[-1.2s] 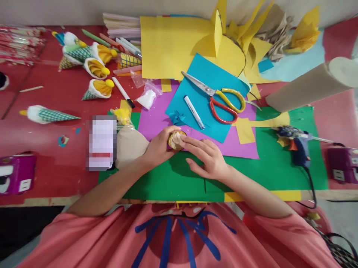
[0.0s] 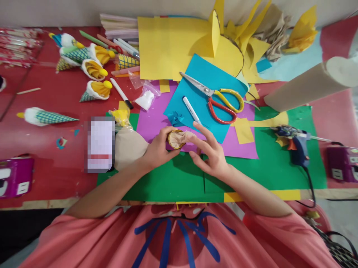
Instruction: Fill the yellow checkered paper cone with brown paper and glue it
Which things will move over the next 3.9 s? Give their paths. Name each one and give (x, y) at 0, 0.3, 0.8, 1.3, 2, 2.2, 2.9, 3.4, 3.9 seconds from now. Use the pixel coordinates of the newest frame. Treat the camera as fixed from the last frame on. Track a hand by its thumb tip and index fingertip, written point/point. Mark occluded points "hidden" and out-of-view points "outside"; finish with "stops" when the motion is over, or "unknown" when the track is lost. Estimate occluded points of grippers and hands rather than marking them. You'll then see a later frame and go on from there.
left hand: (180, 145)/(176, 129) (182, 149)/(173, 132) (180, 149)/(177, 137) (181, 146)/(173, 131) (181, 147)/(174, 131) (180, 146)/(177, 130) (179, 142)/(176, 131) stops
right hand: (192, 152)/(185, 135) (186, 160)/(177, 145) (182, 162)/(173, 146) (188, 158)/(184, 135) (182, 159)/(171, 143) (182, 157)/(174, 144) (183, 156)/(175, 145) (181, 162)/(172, 147) (179, 162)/(170, 145)

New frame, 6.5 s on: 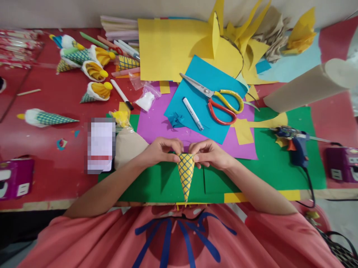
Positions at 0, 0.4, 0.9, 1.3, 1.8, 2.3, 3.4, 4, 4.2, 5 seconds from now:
yellow checkered paper cone: (186, 171) (186, 167) (184, 144) (190, 147) (195, 149) (196, 149) (194, 147) (204, 131) (196, 133) (193, 140)
blue folded paper swirl: (175, 120) (175, 120) (175, 120) (175, 120) (175, 120) (175, 120) (175, 120) (178, 130) (170, 130) (176, 138)
left hand: (181, 159)/(175, 158) (182, 155)/(175, 154) (178, 152)/(181, 154) (188, 162)/(192, 151) (191, 170)/(200, 152) (194, 176)/(203, 154) (172, 149)/(177, 132) (176, 134)/(173, 123) (171, 132)/(165, 122) (169, 134)/(177, 126)
right hand: (191, 160)/(190, 158) (190, 153)/(187, 152) (184, 156)/(181, 135) (187, 155)/(183, 140) (188, 152)/(187, 142) (187, 151)/(188, 147) (189, 159)/(186, 145) (196, 140)/(203, 124) (198, 140)/(195, 126) (190, 147)/(187, 132)

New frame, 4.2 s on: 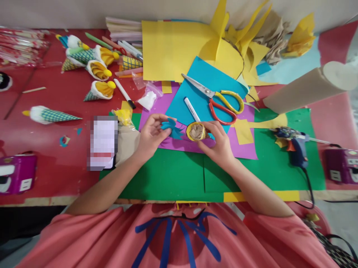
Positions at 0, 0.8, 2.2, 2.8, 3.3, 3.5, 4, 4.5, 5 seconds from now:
yellow checkered paper cone: (197, 132) (194, 139) (195, 139) (194, 138) (193, 138) (192, 138) (192, 141) stops
blue folded paper swirl: (172, 128) (177, 136) (182, 135) (181, 135) (180, 136) (180, 136) stops
left hand: (173, 130)/(167, 121) (170, 133)/(179, 125) (174, 137)/(174, 131) (176, 132)/(174, 132) (177, 132)/(173, 135) (175, 132)/(171, 134) (175, 134)/(171, 133) (174, 133)/(175, 130) (176, 140)/(179, 133)
right hand: (199, 139)/(196, 125) (190, 146)/(188, 131) (191, 145)/(187, 130) (191, 144)/(188, 129) (193, 144)/(186, 129) (192, 144)/(185, 131) (189, 148)/(184, 133) (187, 150)/(184, 134) (186, 151)/(184, 134)

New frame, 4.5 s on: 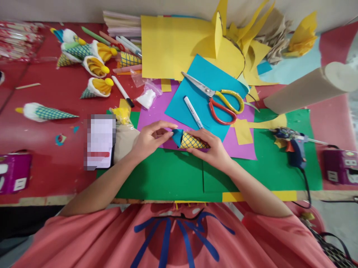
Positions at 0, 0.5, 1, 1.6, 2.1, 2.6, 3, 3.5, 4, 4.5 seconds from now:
yellow checkered paper cone: (191, 141) (190, 142) (189, 142) (183, 141) (176, 138) (179, 145) (182, 144) (178, 144) (181, 147) (181, 150)
blue folded paper swirl: (177, 137) (179, 139) (178, 137) (174, 141) (189, 139) (190, 144) (190, 145) (188, 142) (190, 145) (188, 146)
left hand: (173, 133)/(175, 129) (175, 139)/(178, 133) (176, 143)/(178, 130) (178, 153)/(174, 122) (179, 148)/(175, 125) (181, 148)/(186, 134) (188, 153)/(191, 131) (188, 151)/(187, 133) (185, 151)/(191, 136) (181, 153)/(187, 139)
right hand: (186, 150)/(184, 133) (186, 151)/(184, 134) (188, 148)/(185, 134) (184, 150)/(180, 137) (200, 139)/(193, 131) (187, 143)/(192, 140) (190, 140)/(197, 141) (190, 147)/(191, 140) (184, 149)/(188, 145) (184, 148)/(187, 147)

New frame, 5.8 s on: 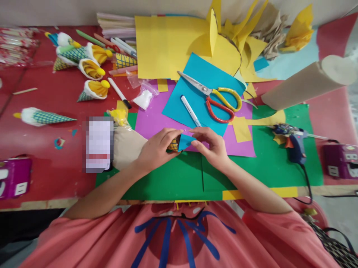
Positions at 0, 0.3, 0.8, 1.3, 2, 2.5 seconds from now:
yellow checkered paper cone: (173, 144) (170, 135) (148, 119) stops
blue folded paper swirl: (186, 141) (190, 134) (178, 141) (181, 146) (185, 150) (186, 153)
left hand: (178, 148)/(183, 131) (178, 142)/(176, 121) (178, 148)/(180, 132) (180, 152)/(181, 141) (182, 158)/(183, 149) (184, 162)/(181, 154)
right hand: (190, 143)/(187, 133) (197, 130)/(196, 130) (180, 153)/(180, 142) (187, 143)/(186, 144) (186, 146)/(187, 142) (188, 150)/(190, 145)

